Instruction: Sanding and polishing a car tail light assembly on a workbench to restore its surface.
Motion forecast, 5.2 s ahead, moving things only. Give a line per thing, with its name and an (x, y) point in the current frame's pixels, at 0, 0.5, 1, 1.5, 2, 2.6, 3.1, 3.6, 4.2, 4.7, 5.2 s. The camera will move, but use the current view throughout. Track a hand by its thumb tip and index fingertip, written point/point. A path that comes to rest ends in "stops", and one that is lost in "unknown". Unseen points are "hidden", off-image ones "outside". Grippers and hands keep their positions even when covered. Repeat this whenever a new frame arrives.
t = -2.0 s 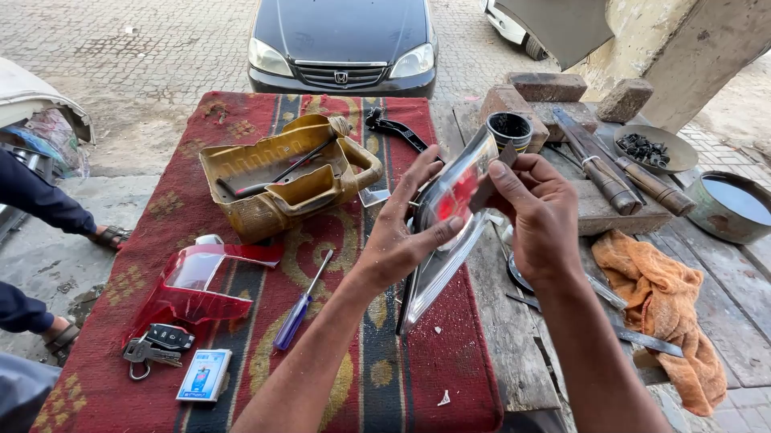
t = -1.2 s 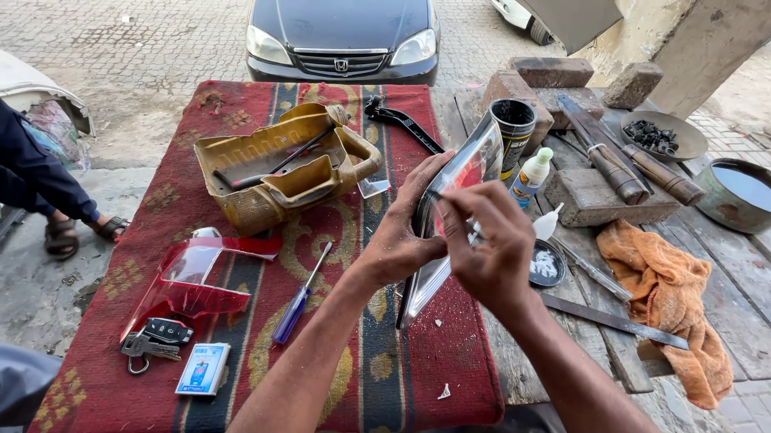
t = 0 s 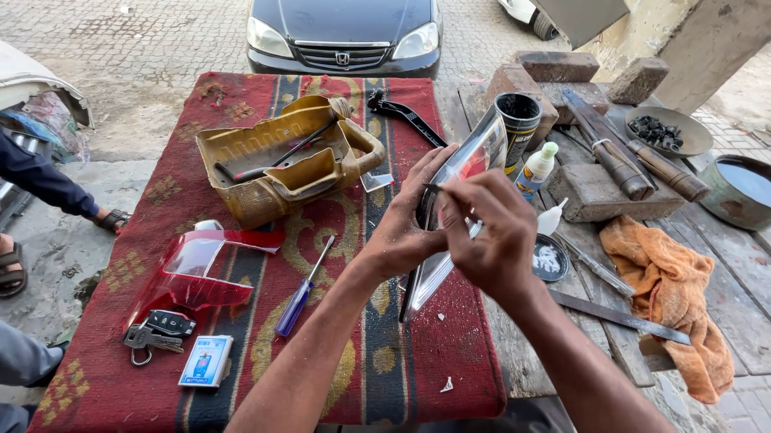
car tail light assembly: (452, 204) (447, 206) (447, 207) (449, 209) (440, 202) (443, 254) (447, 248) (448, 239) (445, 209) (432, 201) (431, 199)
small flat metal scraper blade: (446, 197) (450, 195) (443, 201) (451, 189) (473, 175) (487, 160) (501, 154) (510, 153) (505, 157) (455, 149) (452, 160)
left hand: (467, 234)/(454, 148) (467, 233)/(454, 146) (459, 231)/(453, 148) (457, 231)/(450, 144) (429, 210)/(414, 151) (436, 225)/(438, 186) (440, 235)/(443, 172) (446, 248)/(454, 167) (435, 237)/(434, 143) (431, 220)/(431, 134) (437, 221)/(431, 140)
right hand: (444, 189)/(441, 188) (446, 186)/(443, 185) (439, 194)/(436, 195) (452, 181)/(450, 181) (477, 175)/(475, 172) (487, 160)/(490, 160) (500, 154)/(502, 154) (508, 156)/(513, 153) (505, 162)/(510, 157) (453, 154)/(456, 147) (452, 159)/(448, 152)

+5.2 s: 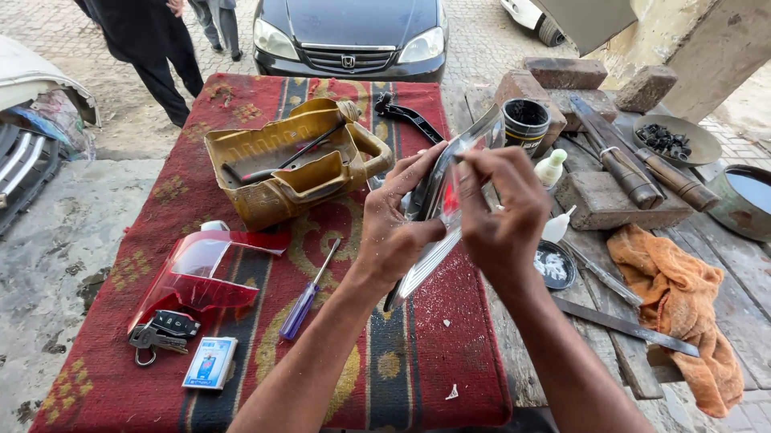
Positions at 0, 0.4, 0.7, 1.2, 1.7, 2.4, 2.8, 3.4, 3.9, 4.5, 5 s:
small flat metal scraper blade: (464, 165) (473, 158) (466, 170) (463, 168) (476, 161) (465, 170) (473, 163) (473, 164) (475, 162) (475, 166) (482, 159)
right hand: (464, 164)/(459, 157) (478, 157)/(472, 150) (465, 165)/(458, 162) (465, 166)/(456, 160) (480, 162)/(473, 159) (465, 170)/(460, 166) (476, 161)/(472, 155) (474, 161)/(467, 158) (477, 167)/(471, 160) (475, 167)/(469, 160) (484, 155)/(481, 153)

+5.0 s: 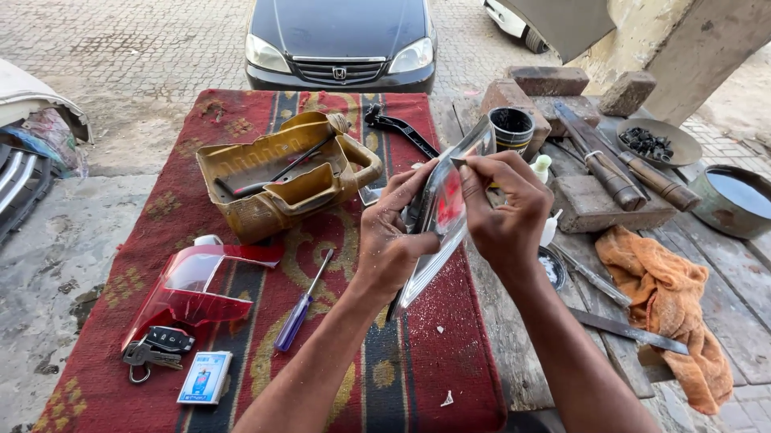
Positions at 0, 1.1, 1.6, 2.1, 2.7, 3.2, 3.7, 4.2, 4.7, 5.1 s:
car tail light assembly: (440, 213) (442, 213) (444, 212) (443, 213) (447, 215) (447, 215) (454, 213) stops
small flat metal scraper blade: (463, 167) (460, 169) (463, 170) (455, 174) (462, 168) (465, 168) (472, 156) (476, 157) (478, 171) (473, 172)
left hand: (433, 243)/(436, 160) (435, 244)/(433, 161) (443, 241)/(433, 158) (439, 242)/(428, 158) (438, 247)/(434, 163) (437, 248)/(434, 163) (438, 255)/(444, 167) (436, 255)/(447, 168) (440, 255)/(448, 169) (437, 253)/(442, 169)
right hand: (464, 163)/(462, 162) (454, 179)/(446, 174) (465, 172)/(463, 167) (456, 175)/(451, 171) (462, 170)/(455, 165) (468, 171)/(461, 165) (476, 161)/(472, 156) (477, 162)/(472, 156) (478, 177)/(471, 169) (473, 176)/(468, 170)

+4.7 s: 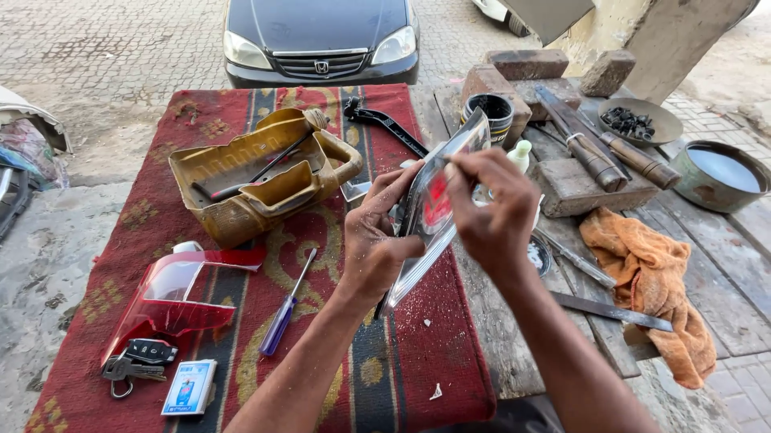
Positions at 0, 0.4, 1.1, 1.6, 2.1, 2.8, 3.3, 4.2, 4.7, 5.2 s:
small flat metal scraper blade: (453, 162) (448, 164) (437, 163) (441, 159) (441, 159) (440, 159) (445, 151) (412, 185) (424, 180) (437, 163)
left hand: (418, 250)/(421, 162) (416, 248)/(415, 162) (418, 242)/(408, 157) stops
right hand: (454, 169)/(446, 161) (448, 169)/(443, 162) (437, 166)/(434, 164) (445, 163)/(437, 157) (441, 162)/(434, 159) (440, 162)/(434, 156) (447, 156)/(439, 150) (409, 187)/(399, 180) (425, 181)/(417, 181) (437, 167)/(432, 159)

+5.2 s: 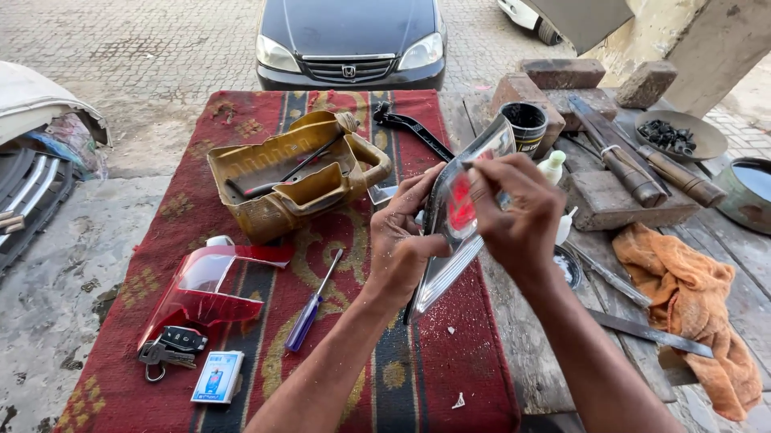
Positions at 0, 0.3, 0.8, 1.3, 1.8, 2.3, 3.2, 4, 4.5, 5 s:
small flat metal scraper blade: (472, 170) (466, 181) (454, 195) (458, 188) (474, 173) (479, 169) (473, 178) (475, 183) (506, 194) (499, 221)
right hand: (473, 174)/(468, 166) (464, 183)/(457, 182) (453, 196)/(447, 194) (459, 189)/(450, 189) (478, 172)/(469, 169) (477, 173)/(470, 166) (468, 177)/(465, 177) (474, 185)/(464, 186) (506, 199)/(506, 191) (496, 223)/(495, 213)

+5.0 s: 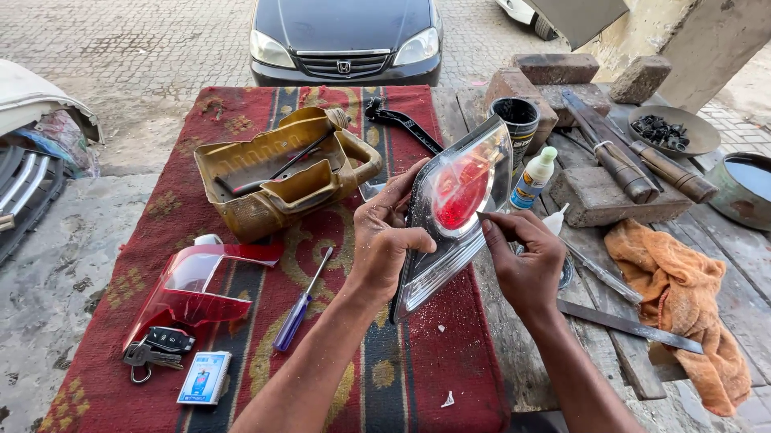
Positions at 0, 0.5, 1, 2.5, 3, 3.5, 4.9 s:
car tail light assembly: (454, 210) (450, 213) (451, 220) (515, 193) (523, 181) (449, 186) (392, 163)
small flat metal scraper blade: (485, 219) (491, 219) (491, 283) (478, 334) (478, 334) (478, 334) hidden
left hand: (434, 251)/(424, 164) (431, 226)/(423, 165) (434, 192)/(429, 178) (446, 202)/(456, 161) (385, 176)/(363, 148) (320, 147)/(393, 123) (361, 158)/(360, 175)
right hand: (485, 221)/(485, 210) (487, 222)/(485, 212) (478, 252)/(473, 261) (515, 210)/(582, 148) (530, 206)/(592, 139) (500, 213)/(504, 143) (362, 325)/(363, 237)

